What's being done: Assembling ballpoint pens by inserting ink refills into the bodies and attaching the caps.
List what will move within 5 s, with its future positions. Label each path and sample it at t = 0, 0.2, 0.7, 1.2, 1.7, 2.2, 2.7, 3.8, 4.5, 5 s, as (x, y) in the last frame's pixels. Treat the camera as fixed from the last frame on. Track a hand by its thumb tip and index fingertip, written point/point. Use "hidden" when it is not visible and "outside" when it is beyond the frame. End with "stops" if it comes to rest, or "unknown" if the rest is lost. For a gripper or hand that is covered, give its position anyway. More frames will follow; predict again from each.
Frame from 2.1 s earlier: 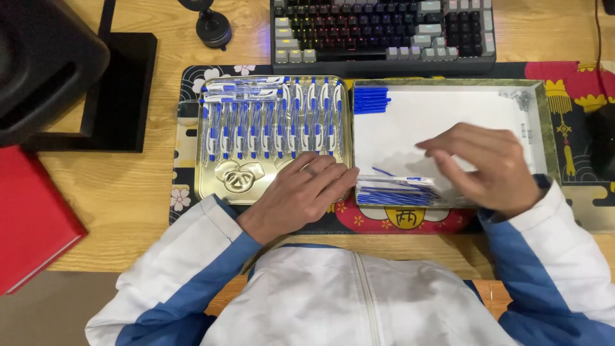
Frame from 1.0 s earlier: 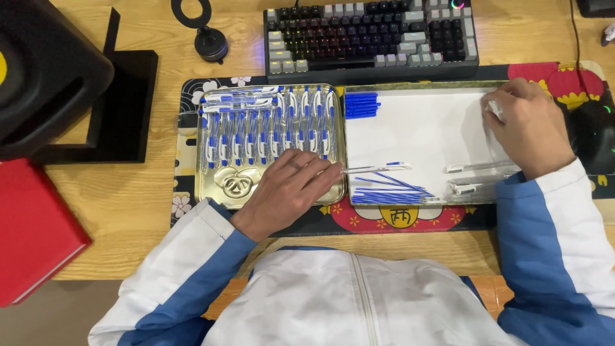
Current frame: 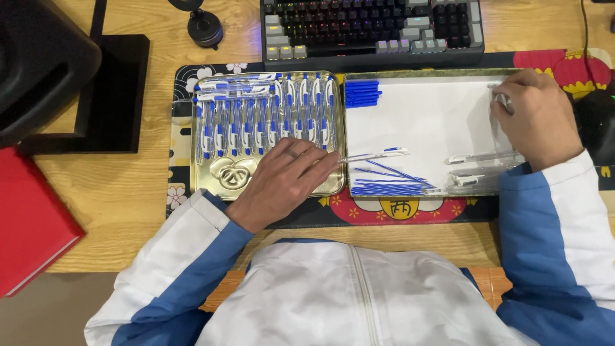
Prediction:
small metal spring: hidden hidden hidden hidden hidden (473, 104) (410, 147) (412, 152) hidden hidden
right hand: (500, 101)/(501, 92) (498, 100)/(500, 93) (500, 98)/(500, 90) (496, 99)/(495, 91) (495, 101)/(493, 92) (476, 109)/(474, 98) (414, 152)/(420, 143) (418, 160)/(422, 153) (421, 149)/(411, 141) (417, 155)/(409, 146)

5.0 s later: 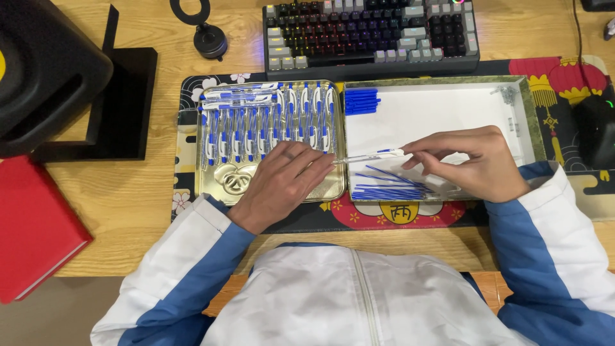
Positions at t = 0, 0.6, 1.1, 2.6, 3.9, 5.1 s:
thin blue ink refill: (394, 175) (394, 175) (394, 175) (390, 184) (447, 132) (453, 137)
right hand: (414, 160)/(406, 151) (415, 156)/(406, 150) (412, 159)/(404, 151) (384, 187)/(381, 182) (434, 140)/(431, 163) (466, 134)/(443, 141)

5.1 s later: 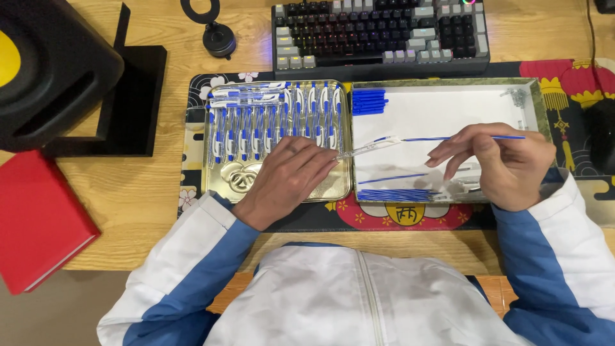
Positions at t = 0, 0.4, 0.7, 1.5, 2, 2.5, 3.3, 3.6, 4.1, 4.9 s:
clear pen body with white clip: (364, 149) (369, 155) (371, 159) (373, 162) (370, 160) (364, 152) (362, 146) (364, 146) (363, 149) (366, 153)
thin blue ink refill: (463, 138) (427, 149) (366, 160) hidden hidden hidden hidden hidden hidden hidden
blue pen cap: hidden hidden hidden (376, 138) (383, 147) (421, 134) (423, 135) (419, 141) (414, 148) (415, 156)
left hand: (334, 163)/(335, 154) (337, 166)/(339, 154) (339, 168)/(342, 157) (340, 172)/(350, 162) (339, 170)/(345, 161) (335, 166)/(339, 155) (334, 160)/(333, 149) stops
right hand: (476, 136)/(453, 142) (437, 151)/(418, 149) (398, 162)/(381, 134) (385, 155)/(382, 134) (390, 164)/(394, 145) (424, 134)/(421, 130) (425, 137)/(419, 134) (417, 148)/(411, 140) (409, 156)/(397, 143) (415, 166)/(397, 146)

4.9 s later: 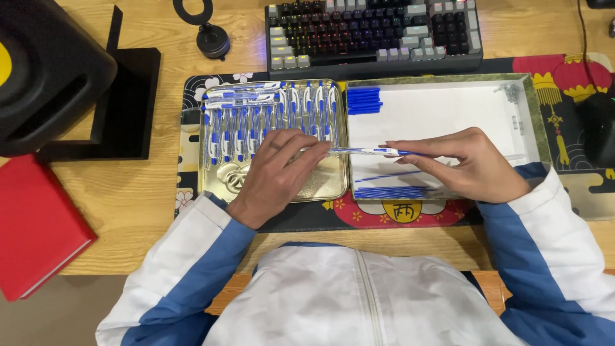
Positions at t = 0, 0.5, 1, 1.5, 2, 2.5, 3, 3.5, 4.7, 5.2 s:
clear pen body with white clip: (361, 151) (367, 167) (364, 174) (365, 151) (359, 147) (359, 147) (360, 148) (364, 153) (363, 170) (369, 167)
blue pen cap: (409, 153) (407, 178) (406, 164) (406, 151) (413, 144) (411, 144) (412, 145) (403, 156) hidden (407, 171)
left hand: (323, 155)/(327, 144) (325, 161)/(334, 147) (324, 169)/(339, 159) (328, 158)/(331, 146) (324, 155)/(328, 143) (325, 156)/(327, 143) (325, 157)/(327, 143) (325, 157)/(327, 146) (329, 168)/(340, 159) (329, 168)/(341, 161)
right hand: (410, 163)/(391, 143) (403, 188)/(373, 159) (397, 195)/(373, 177) (412, 158)/(395, 140) (425, 148)/(407, 134) (423, 150)/(406, 138) (429, 140)/(416, 145) (408, 165)/(397, 160) (382, 180)/(372, 168) (380, 172)/(370, 162)

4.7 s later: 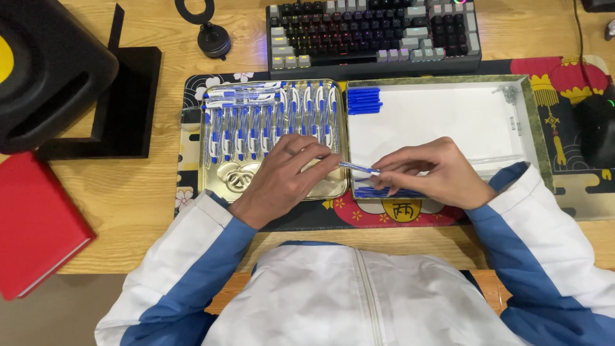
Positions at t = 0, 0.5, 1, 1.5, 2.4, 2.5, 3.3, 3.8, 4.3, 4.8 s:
clear pen body with white clip: (365, 170) (371, 167) (375, 167) (280, 125) (248, 108) (248, 107) stops
blue pen cap: hidden (409, 172) (411, 170) (314, 129) (281, 108) stops
left hand: (330, 168)/(342, 160) (331, 169)/(343, 162) (329, 170)/(342, 162) (258, 129)/(261, 126) (230, 114)/(230, 114) (230, 115)/(230, 115) (227, 112)/(226, 111) (244, 117)/(241, 118) (281, 141)/(278, 141) (281, 142)/(280, 140)
right hand: (383, 181)/(373, 169) (382, 173)/(372, 163) (373, 174)/(362, 163) (385, 160)/(371, 145) (394, 154)/(377, 151) (395, 154)/(378, 152) (393, 154)/(380, 156) (408, 152)/(396, 144) (433, 142)/(434, 138) (453, 179)/(443, 166)

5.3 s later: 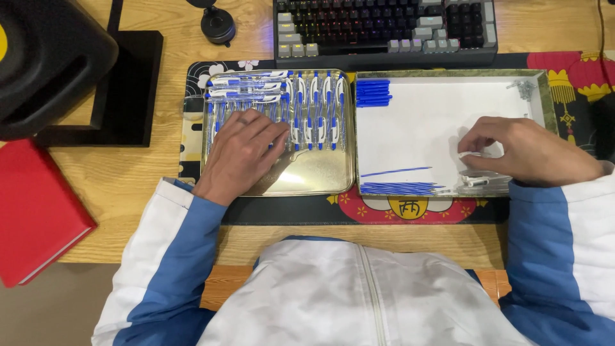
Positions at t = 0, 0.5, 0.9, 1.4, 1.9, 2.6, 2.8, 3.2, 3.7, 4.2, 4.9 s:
clear pen body with white clip: (488, 154) (521, 110) (555, 110) (544, 122) (534, 118) (443, 155) (431, 190) (431, 200) (376, 151) (358, 148) (356, 146)
small translucent pen part: hidden hidden hidden (528, 121) (524, 116) (379, 167) (361, 209) (381, 210) (413, 146) (389, 148) (392, 143)
left hand: (286, 133)/(285, 130) (287, 133)/(285, 130) (286, 133)/(286, 130) (286, 133)/(286, 131) (286, 134)/(285, 132) (348, 160)/(356, 144) (372, 189)/(383, 161) (369, 189)/(373, 182) (343, 158)/(356, 145) (336, 151)/(348, 141) (335, 149)/(343, 142)
right hand: (466, 162)/(464, 152) (509, 105)/(504, 99) (528, 107)/(532, 96) (530, 127)/(530, 113) (518, 124)/(534, 115) (382, 179)/(379, 158) (359, 206)/(359, 197) (377, 219)/(375, 197) (410, 152)/(412, 128) (396, 160)/(387, 138) (391, 155)/(384, 141)

